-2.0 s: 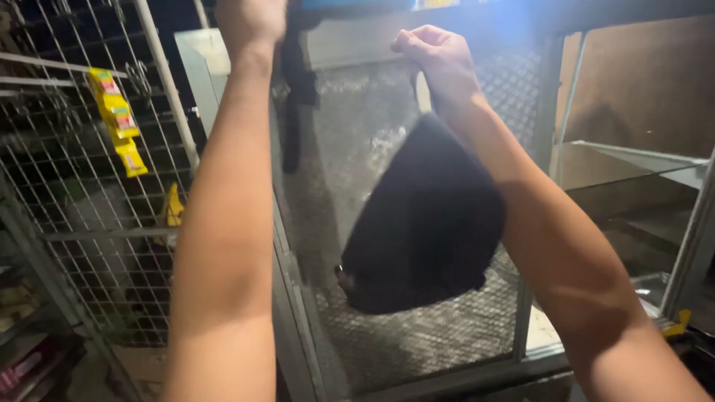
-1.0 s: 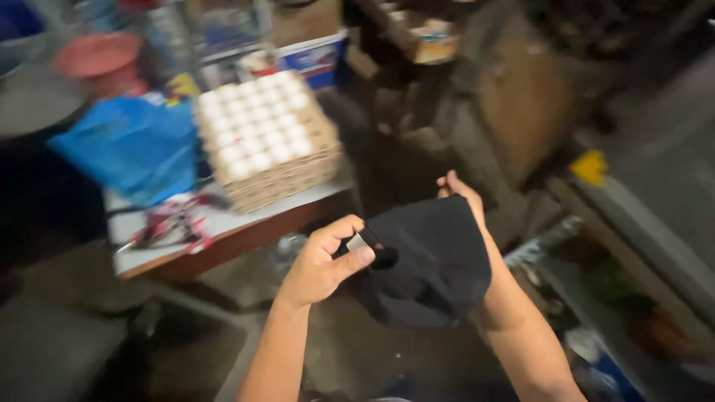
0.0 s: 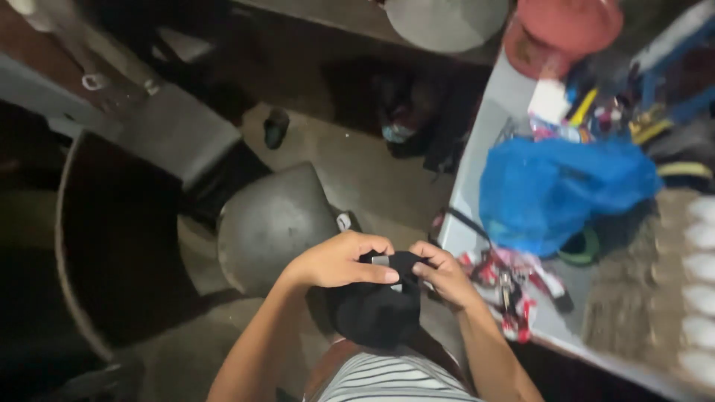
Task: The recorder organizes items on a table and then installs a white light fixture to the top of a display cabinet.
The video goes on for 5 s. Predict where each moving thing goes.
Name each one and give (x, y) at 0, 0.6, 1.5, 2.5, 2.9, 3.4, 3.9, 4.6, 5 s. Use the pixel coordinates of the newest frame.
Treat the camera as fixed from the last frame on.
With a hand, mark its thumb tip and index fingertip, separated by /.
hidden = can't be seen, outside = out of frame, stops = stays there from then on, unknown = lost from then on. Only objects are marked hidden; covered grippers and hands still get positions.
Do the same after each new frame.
black cap: (378, 301) (385, 148) outside outside outside outside outside outside hidden
left hand: (392, 277)/(390, 267) (374, 114)/(378, 115) outside outside outside outside outside outside unknown
right hand: (420, 264)/(407, 259) (440, 112)/(433, 114) outside outside outside outside outside outside unknown

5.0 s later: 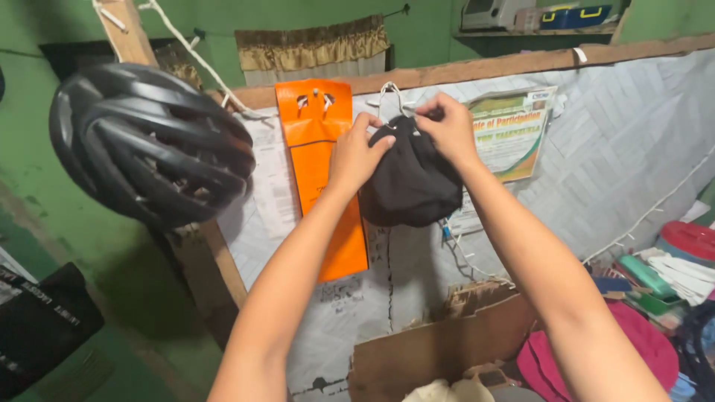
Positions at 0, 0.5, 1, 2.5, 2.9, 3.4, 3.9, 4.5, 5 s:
black cap: (408, 173) (391, 142) (392, 142) hidden hidden hidden hidden hidden hidden
left hand: (391, 138)/(376, 124) (355, 110)/(355, 99) (356, 130)/(351, 121) outside/(404, 397) outside outside outside outside outside
right hand: (417, 117)/(421, 111) (393, 73)/(392, 70) (395, 96)/(391, 81) outside outside outside outside outside outside

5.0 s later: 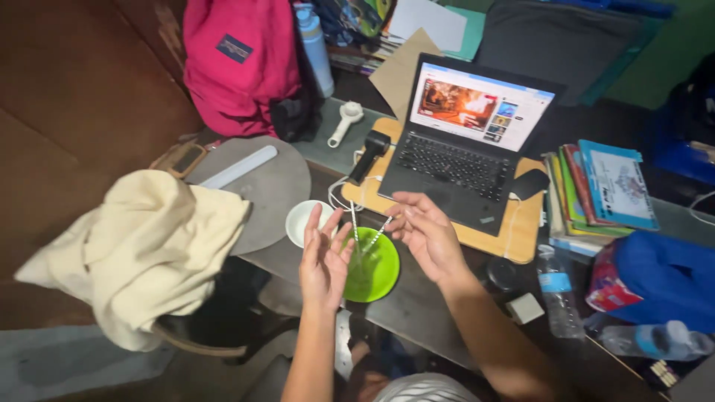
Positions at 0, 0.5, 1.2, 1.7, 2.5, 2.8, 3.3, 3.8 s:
left hand: (314, 232)/(317, 206) (336, 284)/(338, 254) (347, 304)/(351, 270) (341, 280)/(348, 250) (328, 268)/(337, 241) (324, 267)/(332, 240) (342, 253)/(352, 227) (310, 265)/(318, 239)
right hand: (409, 208)/(398, 196) (456, 254)/(443, 242) (455, 272)/(439, 259) (448, 253)/(432, 241) (423, 241)/(409, 230) (423, 241)/(409, 230) (420, 230)/(407, 220) (405, 223)/(391, 213)

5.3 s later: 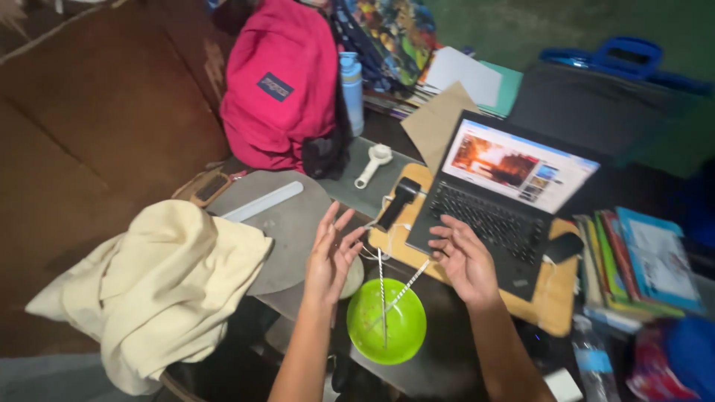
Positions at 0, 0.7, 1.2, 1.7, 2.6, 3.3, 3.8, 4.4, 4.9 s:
light blue tumbler bottle: (352, 94) (340, 69) (340, 77) (367, 99) (488, 301) (492, 323) stops
cream cloth garment: (156, 288) (156, 288) (156, 288) (156, 288) (156, 288) (182, 281) (204, 354) outside outside
dark chair with curved wooden backrest: (201, 385) (201, 385) (201, 385) (201, 385) (201, 385) (201, 385) (201, 385) (201, 385) (178, 330)
left hand: (330, 229)/(336, 207) (250, 240)/(249, 226) (270, 222)/(267, 209) (285, 224)/(278, 205) (283, 232)/(277, 207) (188, 268)/(188, 267) outside/(158, 382) outside outside
right hand: (459, 234)/(447, 220) (342, 62)/(346, 35) (343, 87)/(353, 62) (391, 108)/(406, 84) (500, 306)/(531, 289) (308, 238)/(312, 215) (162, 340)/(146, 315) outside (238, 399)/(228, 367)

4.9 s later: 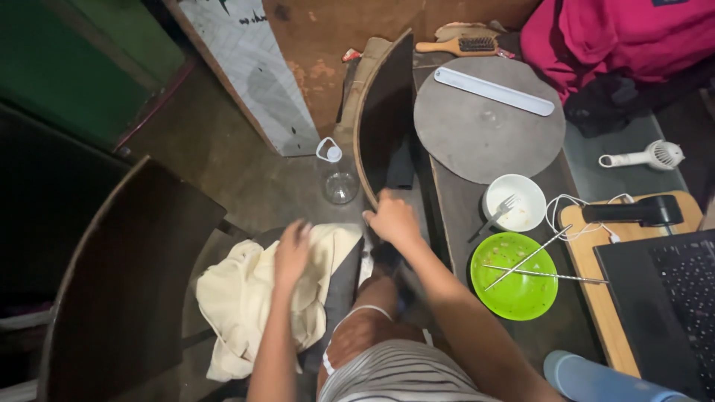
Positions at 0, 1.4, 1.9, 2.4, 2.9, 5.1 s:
dark chair with curved wooden backrest: (385, 128) (313, 162) (319, 152) (318, 119) stops
black cloth: (400, 170) (400, 170) (358, 143) (363, 62) (372, 156) hidden
wooden hairbrush: (461, 46) (461, 46) (461, 46) (461, 46) (461, 46) (505, 13)
left hand: (307, 231)/(297, 222) (280, 178)/(265, 153) (282, 158)/(265, 133) (324, 120)/(308, 62) (333, 145)/(339, 120) (465, 41)/(467, 17)
right hand: (368, 209)/(380, 185) (350, 210)/(356, 204) (351, 181)/(359, 186) (407, 108)/(397, 119) (430, 170)/(434, 174) outside

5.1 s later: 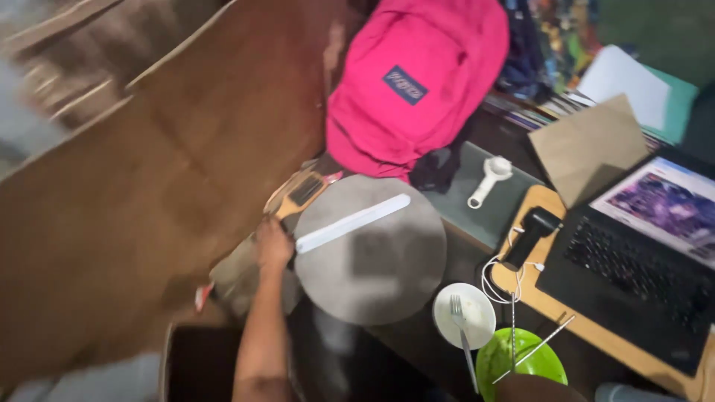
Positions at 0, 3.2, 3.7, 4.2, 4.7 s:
wooden hairbrush: (299, 195) outside outside outside hidden
white handheld fan: (490, 180) outside outside outside outside
left hand: (287, 233)/(272, 215) outside outside outside outside
right hand: (622, 395)/(607, 376) outside unknown

